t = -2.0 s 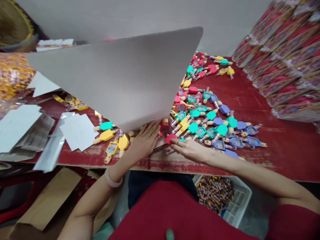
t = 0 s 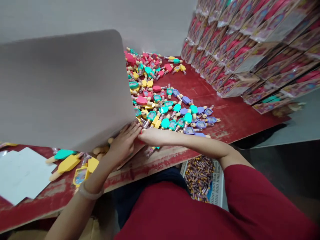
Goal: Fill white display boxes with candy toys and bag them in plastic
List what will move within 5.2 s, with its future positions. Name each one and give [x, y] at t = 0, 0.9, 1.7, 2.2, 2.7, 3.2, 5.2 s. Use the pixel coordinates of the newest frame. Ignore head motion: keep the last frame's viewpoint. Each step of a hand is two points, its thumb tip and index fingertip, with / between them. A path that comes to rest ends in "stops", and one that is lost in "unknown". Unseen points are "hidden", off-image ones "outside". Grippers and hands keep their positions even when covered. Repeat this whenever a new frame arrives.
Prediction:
pink printed display box with white interior: [75, 103] [81, 104] [81, 113] [78, 122] [79, 121] [135, 162] hidden
purple candy toy: [200, 135] [201, 137] [145, 151] [131, 148] [133, 149] hidden hidden
left hand: [132, 139]/[142, 126] [148, 135]/[146, 135] [132, 139]/[132, 132] [67, 161]/[64, 152] [47, 165]/[38, 142] [129, 189]/[118, 181] [151, 177]/[153, 166]
right hand: [143, 137]/[140, 139] [191, 127]/[191, 125] [153, 157]/[151, 151] [133, 147]/[135, 144] [135, 143]/[135, 135] unknown

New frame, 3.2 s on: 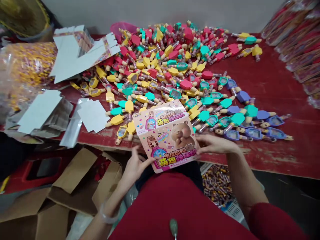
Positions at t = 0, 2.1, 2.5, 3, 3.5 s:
pink printed display box with white interior: [166, 137] hidden [175, 128] stops
left hand: [152, 158]/[145, 147] [176, 157]/[179, 149] unknown

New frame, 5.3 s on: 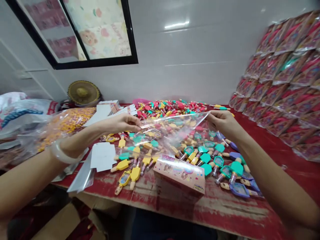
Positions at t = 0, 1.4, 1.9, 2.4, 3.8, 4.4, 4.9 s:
pink printed display box with white interior: [179, 175] [179, 175] [179, 175] [179, 175] [183, 207] [173, 174] [173, 173]
clear plastic bag: [173, 133] [191, 130] [186, 157] [179, 190] [181, 216] [174, 184] [175, 187]
left hand: [141, 129]/[136, 130] [159, 135]/[159, 133] unknown

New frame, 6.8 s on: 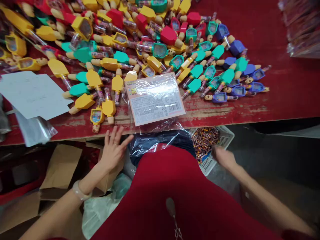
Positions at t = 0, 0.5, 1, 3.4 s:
pink printed display box with white interior: [154, 99] [155, 102] [155, 102] [176, 106]
clear plastic bag: [155, 110] [155, 110] [154, 109] [168, 109]
left hand: [123, 145]/[131, 134] [126, 137]/[132, 135] [117, 131]/[124, 131] [156, 126]/[144, 113]
right hand: [208, 140]/[207, 137] [189, 125]/[184, 125] [191, 121]/[186, 124] [211, 115]/[209, 109]

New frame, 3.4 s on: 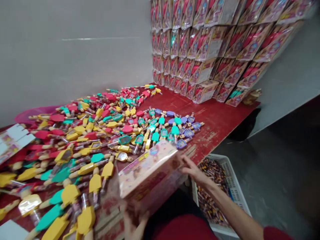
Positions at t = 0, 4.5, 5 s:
white folding display box: [14, 143] hidden [122, 157]
left hand: [145, 209]/[130, 199] [115, 177]/[130, 158] unknown

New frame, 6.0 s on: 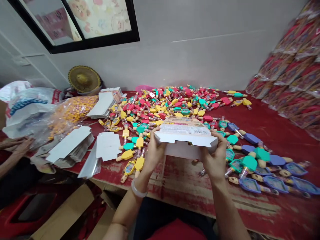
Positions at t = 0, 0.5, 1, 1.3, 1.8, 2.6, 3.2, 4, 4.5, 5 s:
white folding display box: [186, 137] [187, 140] [184, 143] [176, 140] [198, 161] [187, 142] [177, 123] stops
white and pink cardboard insert: [108, 146] [108, 146] [108, 146] [108, 146] [108, 146] [109, 145] [157, 182] [169, 180] [179, 177] [187, 161]
left hand: [168, 139]/[161, 128] [160, 140]/[161, 132] [169, 142]/[157, 129] [148, 143]/[146, 127] [186, 186]/[179, 166] [101, 154]/[99, 153] [164, 195]/[167, 193] [164, 179]/[165, 195] [163, 174]/[154, 163] [176, 180]/[176, 174]
right hand: [201, 142]/[211, 132] [214, 149]/[210, 138] [201, 148]/[209, 139] [200, 152]/[202, 143] [203, 170]/[203, 167] unknown

